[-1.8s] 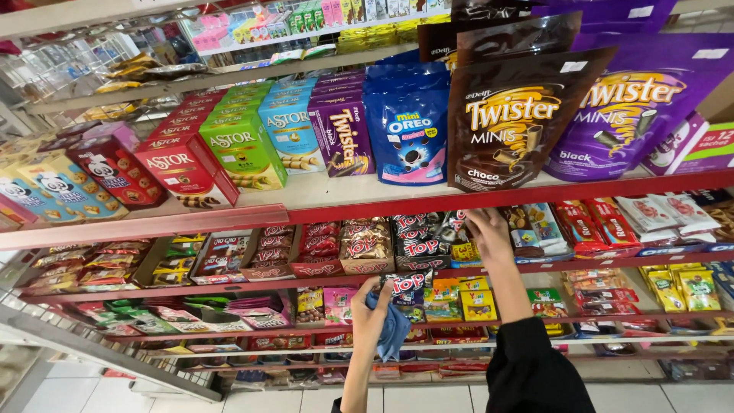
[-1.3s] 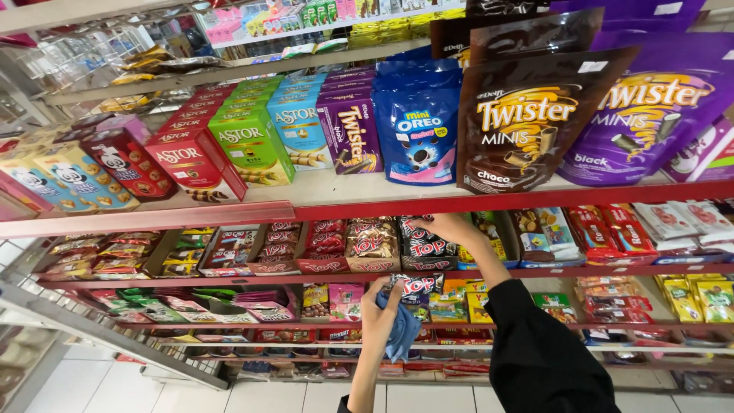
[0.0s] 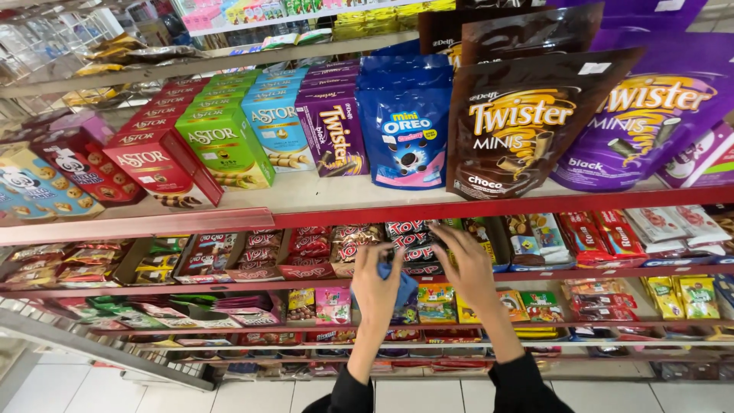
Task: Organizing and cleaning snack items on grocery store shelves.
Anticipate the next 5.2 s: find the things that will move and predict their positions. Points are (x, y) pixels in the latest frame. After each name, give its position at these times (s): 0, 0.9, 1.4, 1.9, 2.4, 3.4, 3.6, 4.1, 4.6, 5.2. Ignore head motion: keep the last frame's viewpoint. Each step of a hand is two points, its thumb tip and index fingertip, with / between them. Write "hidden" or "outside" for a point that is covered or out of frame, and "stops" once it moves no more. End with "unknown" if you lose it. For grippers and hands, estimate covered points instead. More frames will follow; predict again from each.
blue cleaning cloth: (401, 287) (283, 349) (246, 287) (339, 280) (298, 304) (450, 284) (459, 307) (422, 287) (505, 303) (391, 303)
left hand: (401, 250)/(392, 245) (272, 375)/(266, 362) (256, 322)/(227, 299) (327, 324)/(321, 289) (293, 331)/(287, 312) (442, 325)/(423, 288) (391, 314)/(388, 293) (355, 307)/(351, 285) (363, 308)/(353, 285) (373, 309)/(360, 283)
right hand: (429, 255)/(428, 231) (280, 358)/(255, 347) (244, 304)/(229, 296) (333, 298)/(328, 292) (299, 304)/(292, 296) (446, 301)/(437, 288) (436, 315)/(429, 307) (417, 291)/(402, 289) (494, 305)/(503, 288) (404, 297)/(404, 286)

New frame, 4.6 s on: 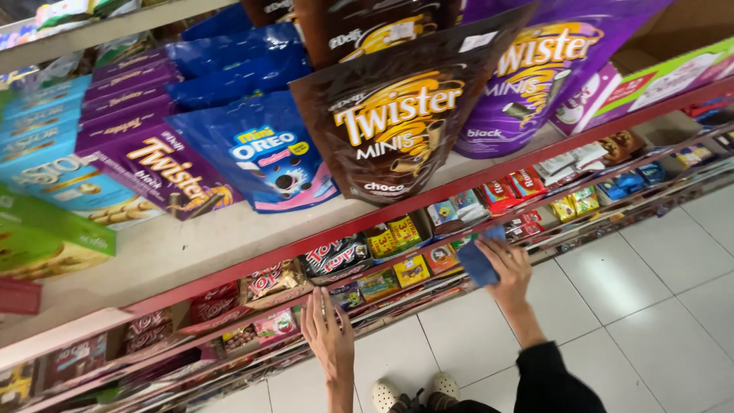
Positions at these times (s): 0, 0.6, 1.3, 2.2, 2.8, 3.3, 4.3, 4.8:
blue cleaning cloth: (479, 258) (368, 294) (541, 228) (552, 253) (449, 265) (446, 257) (562, 221) (604, 234)
left hand: (340, 308)/(322, 290) (354, 309)/(331, 289) (354, 308)/(335, 291) (359, 303)/(342, 293) (359, 300)/(339, 293) (383, 291)/(369, 282) (511, 259)/(512, 234) (507, 252)/(509, 226)
right hand: (469, 262)/(475, 245) (380, 282)/(377, 272) (533, 232)/(546, 229) (544, 251)/(554, 238) (447, 277)/(464, 251) (444, 274)/(430, 270) (561, 234)/(549, 233) (599, 238)/(588, 228)

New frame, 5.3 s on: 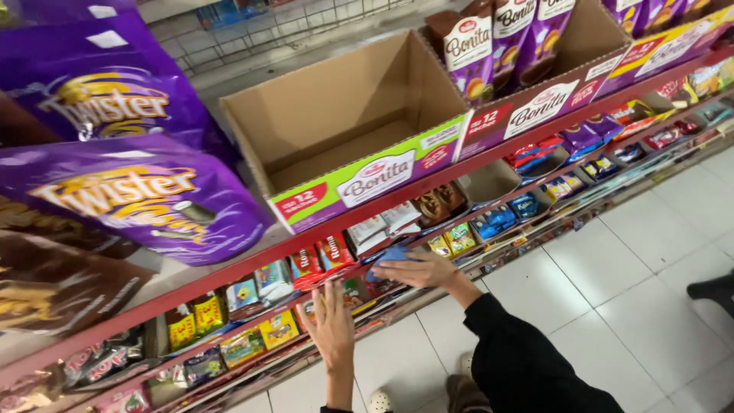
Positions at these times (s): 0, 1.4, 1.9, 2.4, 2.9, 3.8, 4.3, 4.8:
blue cleaning cloth: (389, 262) (546, 201) (591, 203) (554, 271) (565, 275) (561, 279) (544, 252) (596, 239)
left hand: (344, 306)/(336, 282) (485, 261)/(481, 229) (502, 265)/(487, 237) (544, 261)/(537, 256) (550, 263)/(532, 257) (544, 276)/(545, 289) (570, 281)/(565, 243) unknown
right hand: (391, 277)/(374, 272) (541, 206)/(534, 207) (596, 215)/(584, 187) (569, 248)/(541, 266) (568, 269)/(560, 271) (580, 244)/(565, 254) (601, 247)/(561, 238) (590, 245)/(563, 241)

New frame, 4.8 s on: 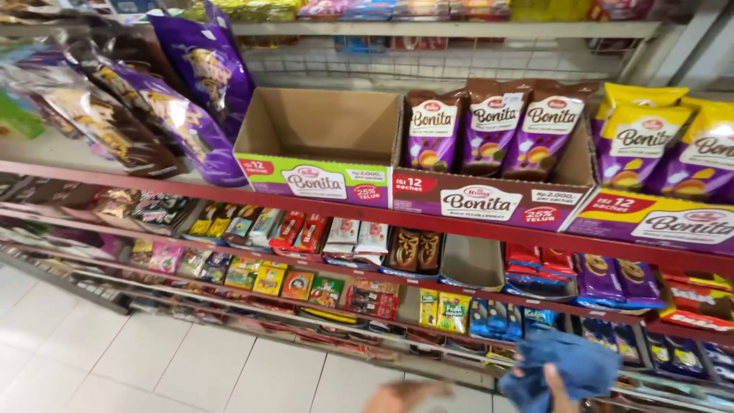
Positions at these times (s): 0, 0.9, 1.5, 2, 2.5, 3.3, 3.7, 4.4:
blue cleaning cloth: (562, 367) (551, 238) (543, 232) (539, 228) (536, 223) (532, 211) (569, 225) (599, 236)
empty green and purple Bonita box: (321, 143) (376, 161) (379, 152) (377, 147) (370, 68) (415, 98) (481, 89) (515, 82)
right hand: (549, 367)/(528, 348) (558, 216)/(565, 186) (599, 211)/(593, 194) (641, 216)/(637, 203) (546, 220)/(544, 212) (525, 209)/(540, 177) (548, 225)/(564, 196) (576, 226)/(598, 192)

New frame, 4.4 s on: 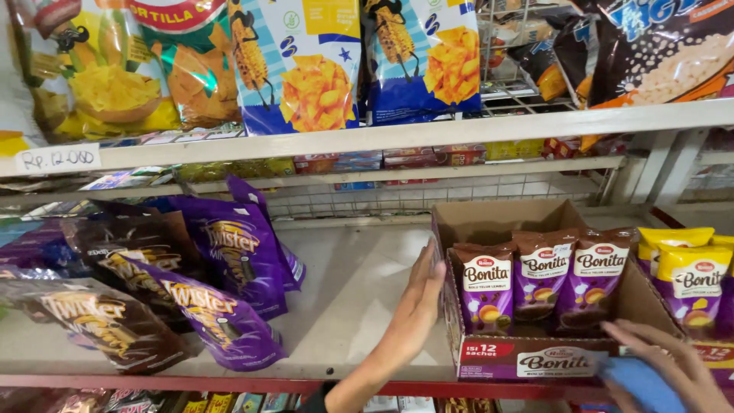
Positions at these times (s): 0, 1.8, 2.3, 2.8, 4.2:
blue cleaning cloth: (642, 387) hidden hidden (184, 380) (31, 340)
empty green and purple Bonita box: (505, 232) (501, 215) stops
purple Twister Minis pouch: (218, 318) (218, 318) (218, 318) (218, 318) (304, 296)

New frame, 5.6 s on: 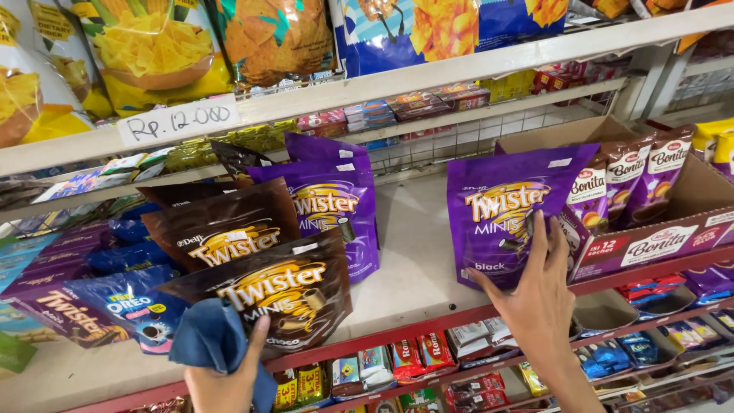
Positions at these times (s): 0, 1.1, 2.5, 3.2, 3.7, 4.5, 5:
blue cleaning cloth: (218, 342) (273, 336) (355, 301) (349, 297) (328, 310) (335, 311) (462, 275)
purple Twister Minis pouch: (510, 220) (524, 229) (530, 232) (528, 230) (492, 215) (459, 180) (458, 168)
brown Twister Minis pouch: (279, 296) (314, 286) (403, 257) (385, 247) (368, 259) (373, 255) (504, 223)
left hand: (264, 320)/(234, 313) (311, 325)/(288, 322) (377, 309)/(358, 295) (368, 307)/(345, 284) (346, 315)/(333, 294) (352, 314)/(332, 287) (458, 293)/(432, 245)
right hand: (469, 271)/(545, 212) (489, 290)/(556, 230) (496, 295)/(576, 233) (492, 292)/(571, 231) (467, 277)/(530, 214) (464, 237)/(506, 197) (495, 296)/(534, 241)

